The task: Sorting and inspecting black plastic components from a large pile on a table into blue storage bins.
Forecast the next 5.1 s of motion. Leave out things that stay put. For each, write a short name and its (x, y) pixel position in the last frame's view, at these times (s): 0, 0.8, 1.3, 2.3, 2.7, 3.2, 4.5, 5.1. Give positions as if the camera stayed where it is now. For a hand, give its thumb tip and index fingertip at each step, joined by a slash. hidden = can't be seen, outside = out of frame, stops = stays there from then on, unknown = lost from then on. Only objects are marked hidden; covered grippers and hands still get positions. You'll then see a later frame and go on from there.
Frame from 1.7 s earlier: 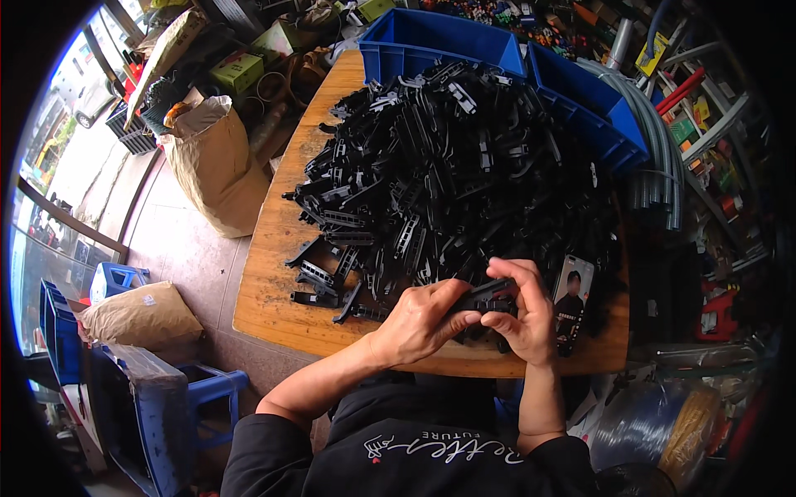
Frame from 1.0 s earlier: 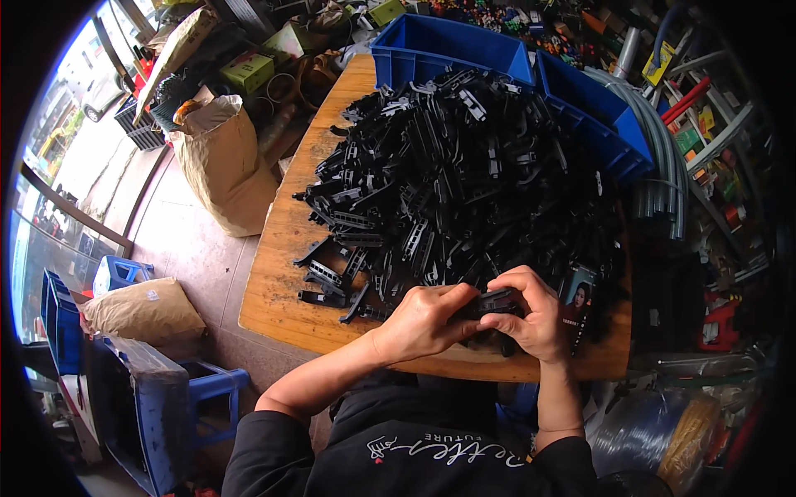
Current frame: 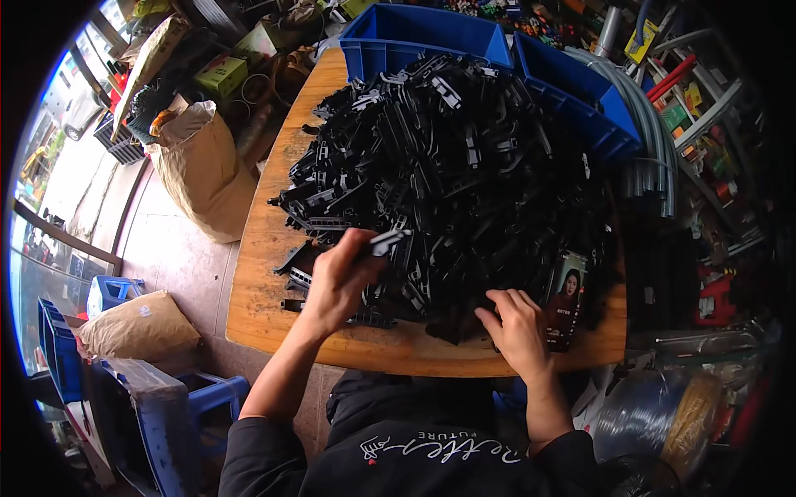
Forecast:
black plastic component: (386, 241) (474, 284) (471, 312) hidden hidden hidden hidden hidden
black plastic component: hidden hidden hidden (341, 246) (418, 245) (440, 251) (465, 282) (463, 304)
left hand: (374, 263)/(374, 245) (469, 314)/(453, 289) (474, 334)/(457, 316) (347, 242)/(346, 233) (404, 251)/(411, 246) (436, 268)/(443, 261) (462, 305)/(451, 276) (464, 323)/(455, 300)
right hand: (484, 314)/(493, 298) (473, 302)/(493, 270) (483, 320)/(484, 292) (503, 271)/(503, 244) (494, 269)/(498, 258) (497, 270)/(500, 253) (475, 295)/(485, 251) (472, 312)/(472, 292)

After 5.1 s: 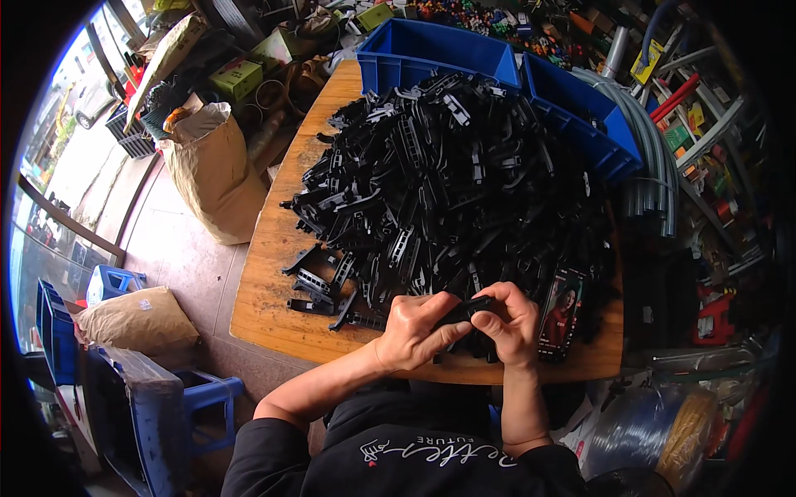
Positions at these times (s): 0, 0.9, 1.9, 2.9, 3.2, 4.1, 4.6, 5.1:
black plastic component: hidden hidden (356, 221) (368, 199) (375, 208) (384, 253) (385, 257) (403, 257)
blue storage bin: (581, 116) (581, 116) (581, 116) (581, 116) (581, 116) (569, 95) (567, 87) (570, 104)
left hand: (467, 327)/(460, 305) (365, 237)/(359, 221) (345, 222)/(362, 209) (370, 205)/(371, 196) (379, 221)/(376, 213) (391, 265)/(383, 249) (393, 268)/(386, 255) (410, 273)/(406, 265)
right hand: (475, 317)/(476, 299) (632, 104)/(641, 91) (446, 317)/(469, 268) (460, 163)/(497, 118) (513, 194)/(534, 154) (571, 110)/(578, 125) (537, 95)/(537, 82) (523, 293)/(524, 279)

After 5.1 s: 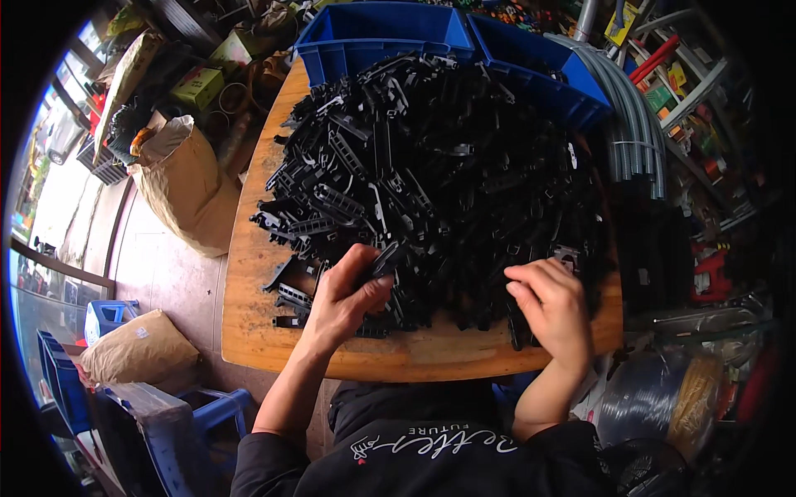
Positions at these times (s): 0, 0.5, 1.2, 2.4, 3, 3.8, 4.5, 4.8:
black plastic component: (382, 261) (391, 263) (437, 284) (466, 303) (597, 46) hidden hidden hidden
black plastic component: hidden hidden hidden hidden hidden (403, 247) (463, 295) (466, 295)
left hand: (391, 278)/(386, 268) (399, 282)/(395, 272) (435, 315)/(429, 278) (461, 330)/(455, 299) (389, 232)/(399, 201) (391, 244)/(412, 225) (469, 322)/(442, 301) (473, 324)/(440, 304)
right hand: (516, 284)/(516, 270) (450, 286)/(446, 267) (450, 314)/(456, 297) (459, 322)/(478, 285) (592, 51)/(602, 35) (473, 298)/(475, 276) (468, 313)/(476, 293) (468, 310)/(480, 290)

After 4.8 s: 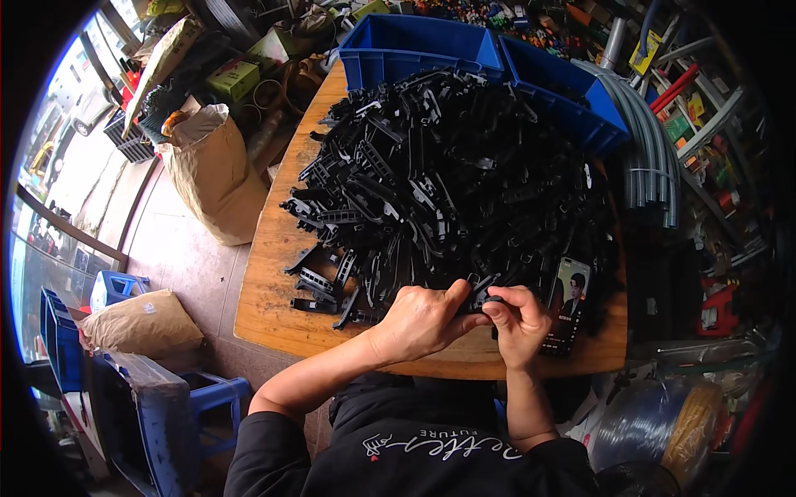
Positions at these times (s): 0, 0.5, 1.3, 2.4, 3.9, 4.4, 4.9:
black plastic component: hidden hidden hidden (411, 223) (462, 281) (469, 298) (623, 84)
left hand: (481, 322)/(452, 301) (481, 330)/(457, 317) (461, 305)/(450, 268) (415, 251)/(407, 201) (462, 305)/(444, 286) (464, 321)/(455, 300) (435, 215)/(449, 188)
right hand: (478, 308)/(491, 290) (481, 318)/(490, 291) (483, 282)/(495, 261) (599, 318)/(603, 312) (468, 295)/(477, 268) (472, 306)/(482, 286) (628, 94)/(635, 84)

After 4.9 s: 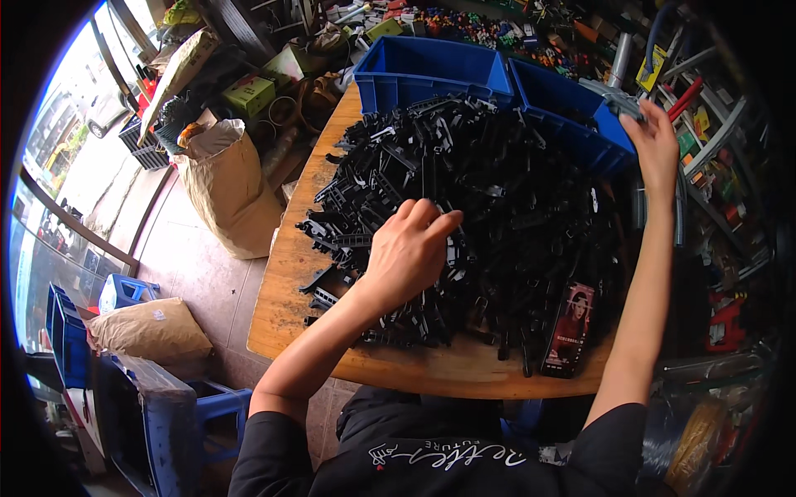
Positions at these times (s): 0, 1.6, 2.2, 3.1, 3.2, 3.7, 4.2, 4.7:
black plastic component: hidden (485, 304) (481, 318) (618, 94) (620, 89) hidden hidden hidden
black plastic component: hidden hidden hidden hidden hidden (444, 232) (449, 255) (474, 301)
small black plastic clip: hidden hidden hidden hidden hidden hidden (619, 316) (485, 312)
left hand: (442, 240)/(454, 213) (479, 328)/(467, 307) (474, 342)/(460, 323) (455, 266)/(455, 243) (455, 261)/(458, 243) (443, 247)/(446, 228) (445, 267)/(446, 250) (469, 319)/(469, 294)
right hand: (627, 114)/(634, 103) (485, 320)/(497, 308) (479, 334)/(489, 306) (612, 125)/(622, 108) (621, 110)/(629, 93) (614, 305)/(617, 293) (620, 323)/(624, 319) (492, 319)/(497, 309)

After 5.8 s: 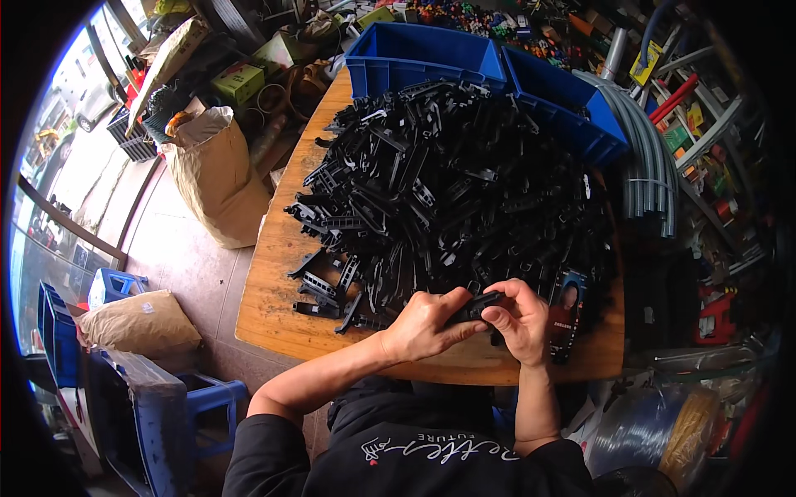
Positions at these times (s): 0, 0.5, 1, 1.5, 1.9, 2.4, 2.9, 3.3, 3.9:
black plastic component: (479, 306) (481, 305) (629, 98) hidden hidden hidden hidden hidden hidden
black plastic component: hidden hidden hidden (414, 198) (481, 269) (485, 289) (491, 299) (488, 301) hidden
small black plastic clip: hidden hidden hidden hidden (548, 301) (497, 296) hidden hidden hidden
left hand: (480, 328)/(466, 308) (475, 327)/(464, 303) (442, 212)/(439, 197) (408, 219)/(411, 193) (474, 286)/(475, 274) (488, 310)/(473, 286) (488, 324)/(475, 306) (484, 323)/(477, 296) (415, 187)/(416, 175)
right hand: (483, 310)/(488, 293) (478, 318)/(487, 294) (631, 108)/(641, 100) (610, 307)/(611, 298) (565, 302)/(573, 284) (499, 302)/(507, 289) (493, 309)/(501, 284) (492, 306)/(498, 287) (651, 227)/(648, 216)

